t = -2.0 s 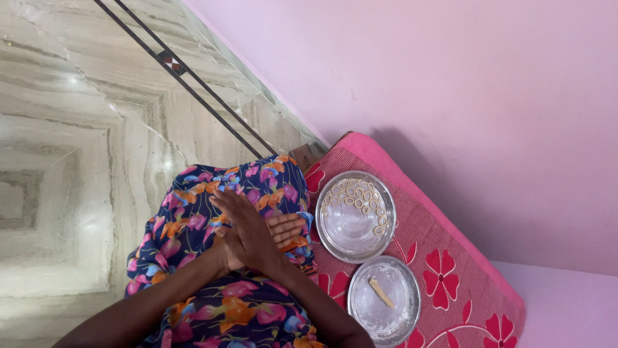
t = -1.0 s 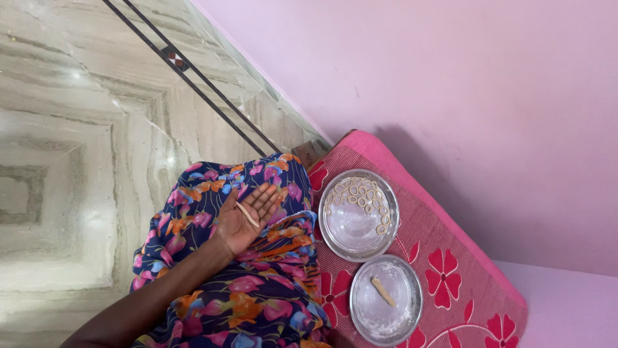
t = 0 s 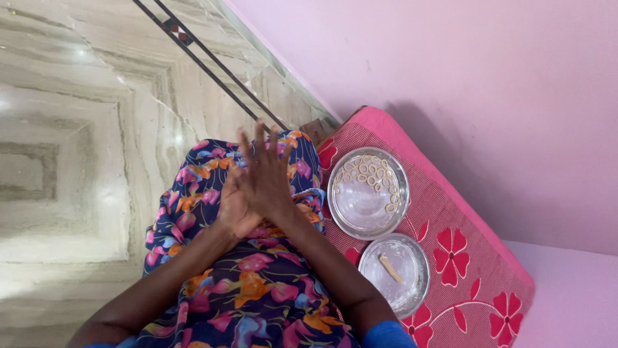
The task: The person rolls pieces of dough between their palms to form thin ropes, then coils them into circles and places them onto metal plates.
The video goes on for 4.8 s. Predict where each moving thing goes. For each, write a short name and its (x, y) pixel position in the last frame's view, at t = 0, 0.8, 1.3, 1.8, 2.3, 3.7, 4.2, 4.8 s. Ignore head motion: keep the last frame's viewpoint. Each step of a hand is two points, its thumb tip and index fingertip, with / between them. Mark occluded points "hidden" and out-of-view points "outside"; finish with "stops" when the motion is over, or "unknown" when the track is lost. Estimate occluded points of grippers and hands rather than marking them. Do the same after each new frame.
thin dough rope: (262, 191) (270, 183) (269, 178) (244, 194) (248, 189) hidden hidden hidden
left hand: (232, 166)/(265, 155) (239, 156)/(288, 160) (236, 152)/(284, 152) (232, 154)/(282, 152) (240, 164)/(270, 151) (248, 164)/(281, 154) (243, 160)/(286, 156) (254, 167)/(294, 162)
right hand: (232, 172)/(239, 139) (286, 157)/(286, 122) (271, 181)/(275, 166) (247, 187)/(248, 175) (226, 155)/(238, 113) (207, 200)/(205, 158) (179, 241)/(165, 200) (212, 223)/(209, 180)

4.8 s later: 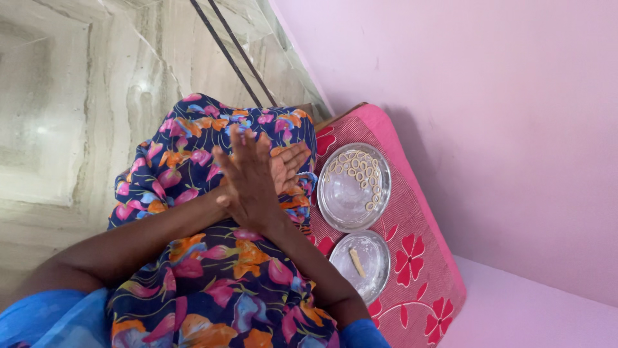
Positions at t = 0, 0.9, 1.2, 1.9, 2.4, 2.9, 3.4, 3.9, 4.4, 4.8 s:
thin dough rope: hidden hidden (274, 177) (267, 169) (262, 164) (255, 152) (244, 168) hidden hidden hidden
left hand: (270, 140)/(307, 144) (232, 126)/(276, 118) (250, 134)/(283, 137) (255, 136)/(292, 131) (249, 119)/(302, 132) (228, 119)/(277, 117) (229, 116)/(283, 116) (256, 151)/(281, 133) (210, 142)/(239, 107) (257, 139)/(302, 148)
right hand: (227, 188)/(231, 143) (172, 184)/(167, 131) (255, 137)/(270, 88) (222, 160)/(224, 118) (302, 135)/(311, 86) (252, 152)/(255, 137) (247, 160)/(243, 151) (245, 157)/(258, 124) (241, 152)/(259, 109) (268, 144)/(303, 129)

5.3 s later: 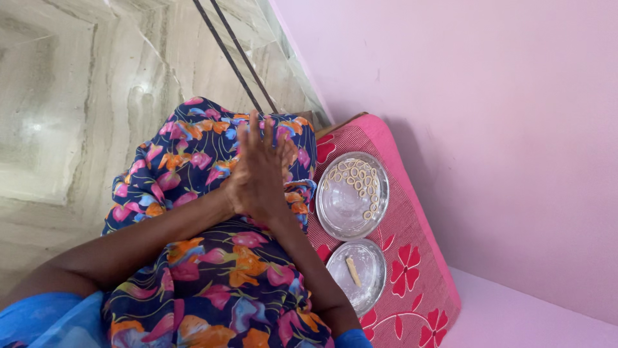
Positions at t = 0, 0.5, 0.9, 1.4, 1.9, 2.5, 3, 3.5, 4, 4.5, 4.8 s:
thin dough rope: hidden hidden (273, 180) (270, 182) (267, 184) (265, 180) (256, 178) hidden hidden hidden (268, 155)
left hand: (255, 141)/(278, 130) (253, 169)/(265, 131) (256, 132)/(306, 148) (266, 144)/(306, 155) (257, 134)/(292, 153) (250, 136)/(295, 144) (246, 128)/(296, 131) (260, 140)/(301, 133) (262, 153)/(269, 130) (250, 136)/(287, 132) (241, 138)/(269, 119)
right hand: (259, 149)/(273, 126) (277, 153)/(285, 121) (293, 150)/(324, 134) (256, 178)/(277, 143) (311, 162)/(306, 145) (262, 171)/(266, 161) (270, 188)/(271, 180) (204, 168)/(201, 129) (262, 140)/(274, 97) (253, 122)/(262, 75) (245, 128)/(249, 80)

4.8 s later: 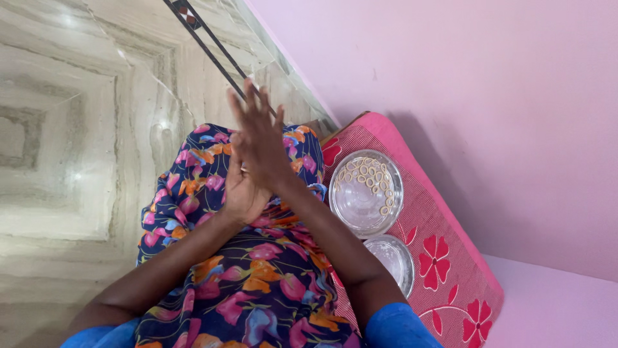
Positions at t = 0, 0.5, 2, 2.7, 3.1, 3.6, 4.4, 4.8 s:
thin dough rope: (253, 171) (261, 188) (255, 191) hidden hidden hidden hidden hidden
left hand: (225, 159)/(252, 136) (236, 151)/(283, 152) (234, 153)/(276, 152) (238, 166)/(272, 155) (242, 168)/(268, 143) (246, 165)/(281, 151) (250, 162)/(286, 160) (230, 187)/(242, 158)
right hand: (223, 149)/(221, 104) (267, 142)/(271, 103) (279, 148)/(282, 112) (243, 170)/(248, 135) (234, 177)/(246, 139) (224, 190)/(231, 148) (251, 194)/(262, 155) (228, 206)/(232, 156)

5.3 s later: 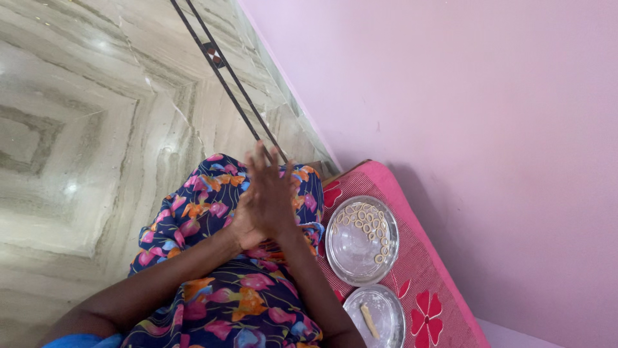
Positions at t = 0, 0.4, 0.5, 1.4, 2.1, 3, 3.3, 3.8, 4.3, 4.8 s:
thin dough rope: hidden (264, 219) (268, 214) hidden hidden (284, 214) (293, 211) (291, 209) (292, 212) (274, 206)
left hand: (248, 186)/(283, 174) (255, 187)/(281, 181) (254, 176)/(296, 184) (251, 200)/(274, 176) (259, 188)/(283, 178) (268, 184)/(300, 193) (285, 209)/(295, 196) (281, 203)/(285, 195) (284, 207)/(287, 195) (261, 189)/(283, 193)
right hand: (222, 213)/(226, 168) (258, 188)/(266, 151) (301, 180)/(296, 146) (251, 196)/(272, 174) (261, 191)/(274, 160) (282, 218)/(287, 209) (299, 218)/(297, 212) (294, 221)/(297, 213) (293, 219)/(294, 214) (279, 212)/(283, 205)

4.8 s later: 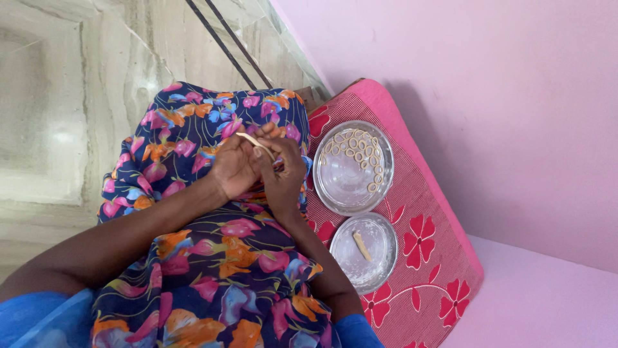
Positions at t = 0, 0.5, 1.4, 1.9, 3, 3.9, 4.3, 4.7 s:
thin dough rope: (257, 144) (228, 163) (241, 155) (246, 156) hidden hidden hidden (220, 150)
left hand: (241, 126)/(268, 129) (225, 115)/(272, 114) (229, 125)/(270, 117) (223, 114)/(280, 120) (236, 128)/(266, 111) (241, 123)/(273, 117) (236, 121)/(275, 117) (205, 98)/(266, 101)
right hand: (261, 151)/(265, 143) (249, 164)/(253, 149) (202, 124)/(210, 71) (254, 108)/(253, 57) (193, 152)/(197, 104) (208, 135)/(216, 90) (182, 155)/(172, 117) (246, 153)/(244, 139)

